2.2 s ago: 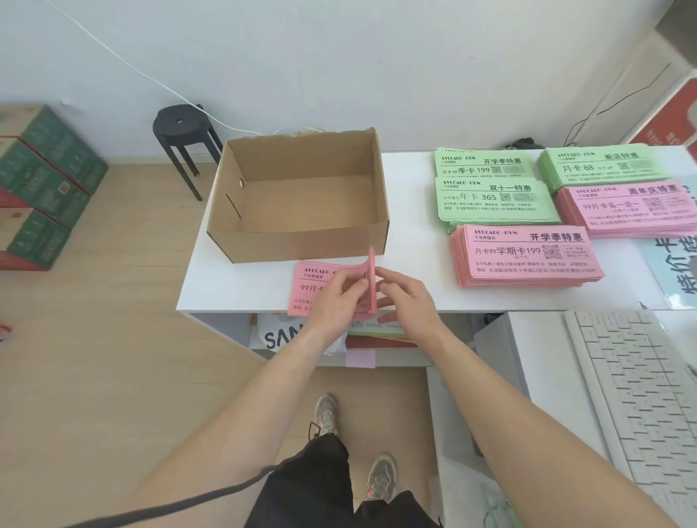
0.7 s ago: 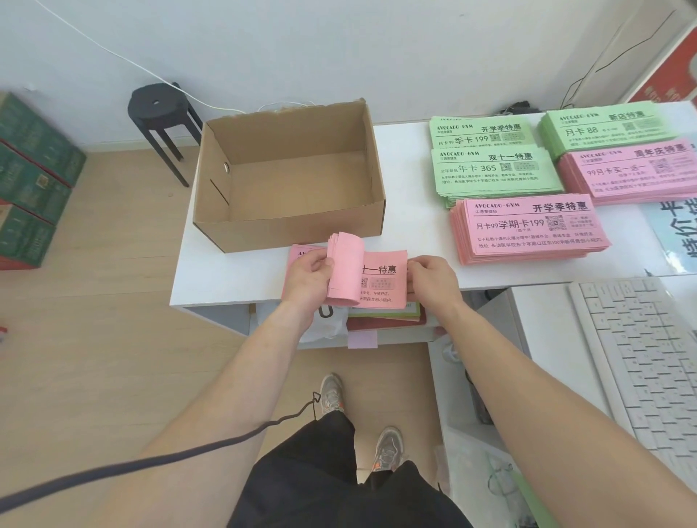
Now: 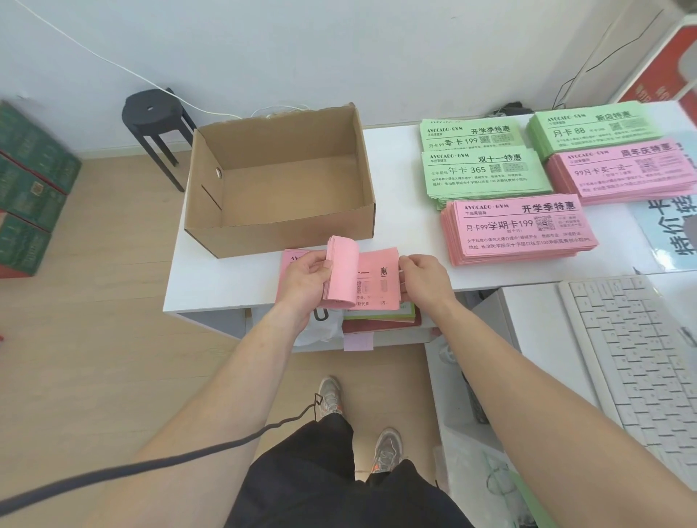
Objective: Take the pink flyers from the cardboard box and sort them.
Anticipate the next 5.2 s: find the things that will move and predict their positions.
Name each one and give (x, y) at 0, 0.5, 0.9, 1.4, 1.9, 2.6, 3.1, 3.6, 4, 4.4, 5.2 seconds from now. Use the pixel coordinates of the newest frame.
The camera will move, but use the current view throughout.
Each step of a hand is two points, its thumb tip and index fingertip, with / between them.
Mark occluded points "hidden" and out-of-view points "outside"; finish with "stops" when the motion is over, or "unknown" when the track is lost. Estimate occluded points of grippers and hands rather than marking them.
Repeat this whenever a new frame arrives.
left hand: (329, 261)/(337, 254) (331, 260)/(339, 254) (319, 258)/(323, 246) (297, 250)/(316, 249) (309, 263)/(316, 257) (319, 267)/(325, 261) stops
right hand: (403, 261)/(395, 281) (406, 262)/(397, 281) (398, 271)/(391, 268) (392, 278)/(386, 275) (397, 278)/(387, 276) (407, 273)/(392, 284) (403, 259)/(389, 276) stops

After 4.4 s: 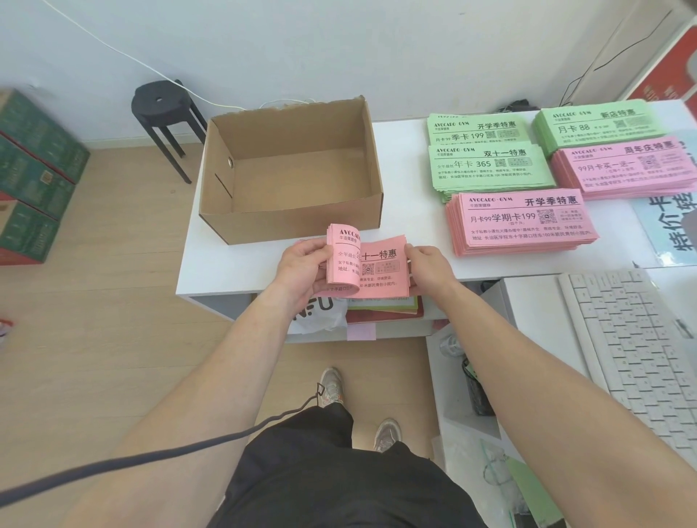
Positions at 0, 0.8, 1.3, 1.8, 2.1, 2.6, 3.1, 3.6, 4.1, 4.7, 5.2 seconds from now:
pink anniversary-offer flyer: hidden hidden hidden hidden hidden hidden hidden hidden (333, 252) (346, 251) (356, 262)
left hand: (331, 251)/(334, 245) (331, 250)/(333, 244) (327, 252)/(333, 245) (324, 254)/(333, 244) (324, 253)/(334, 242) (325, 252)/(336, 242) (329, 251)/(338, 241) (329, 245)/(323, 239) (322, 240)/(315, 237) (335, 240)/(333, 231) (313, 242)/(324, 239)
right hand: (409, 246)/(393, 263) (408, 245)/(394, 265) (407, 244)/(396, 264) (409, 243)/(395, 262) (408, 243)/(396, 261) (409, 242)/(396, 263) (408, 240)/(396, 262) (407, 237)/(396, 257) (408, 232)/(395, 256) (398, 248)/(403, 235) (405, 256)/(395, 253)

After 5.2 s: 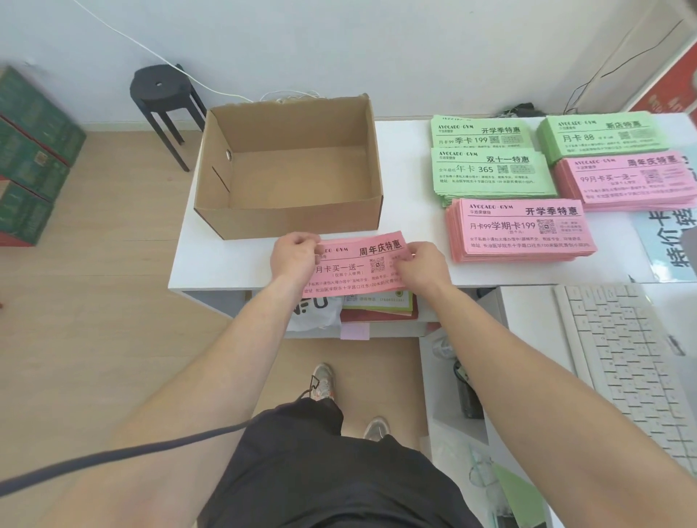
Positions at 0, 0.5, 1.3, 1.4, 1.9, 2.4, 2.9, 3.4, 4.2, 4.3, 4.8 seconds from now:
stack of pink 365 annual-card flyers: hidden hidden (351, 241) (351, 241) (351, 241) (351, 241) (351, 241) (338, 269) stops
pink anniversary-offer flyer: (352, 265) (373, 259) (569, 175) (586, 173) (617, 184) (617, 177) (629, 175) stops
left hand: (309, 242)/(321, 239) (345, 262)/(340, 248) (526, 155)/(531, 163) (542, 152)/(546, 163) (579, 163)/(573, 149) (586, 154)/(571, 147) (487, 215)/(487, 212) (321, 298)/(305, 252) (319, 301)/(315, 237) (318, 302)/(315, 239) (317, 305)/(317, 244)
right hand: (402, 260)/(392, 256) (425, 249)/(416, 240) (637, 191)/(650, 179) (655, 185)/(667, 175) (695, 187)/outside (656, 182)/(677, 171) (530, 213)/(542, 193) (372, 293)/(376, 243) (363, 302)/(378, 241) (363, 303)/(377, 238) (365, 293)/(374, 241)

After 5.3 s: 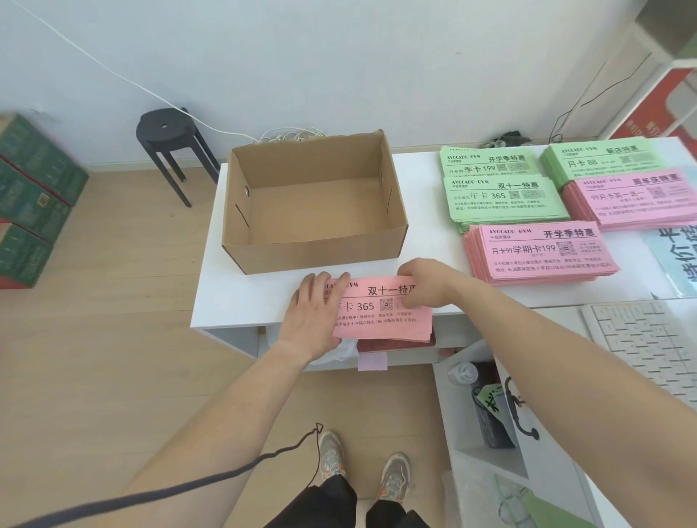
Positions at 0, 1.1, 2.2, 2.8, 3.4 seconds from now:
stack of pink 365 annual-card flyers: (370, 308) (362, 270) (677, 255) (674, 213) outside
left hand: (339, 342)/(340, 276) (317, 286)/(317, 266) (583, 276)/(585, 246) (622, 226)/(601, 218) (643, 235)/(642, 229)
right hand: (410, 299)/(405, 294) (396, 282)/(395, 275) (632, 288)/(654, 264) (644, 267)/(642, 257) (659, 276)/(664, 268)

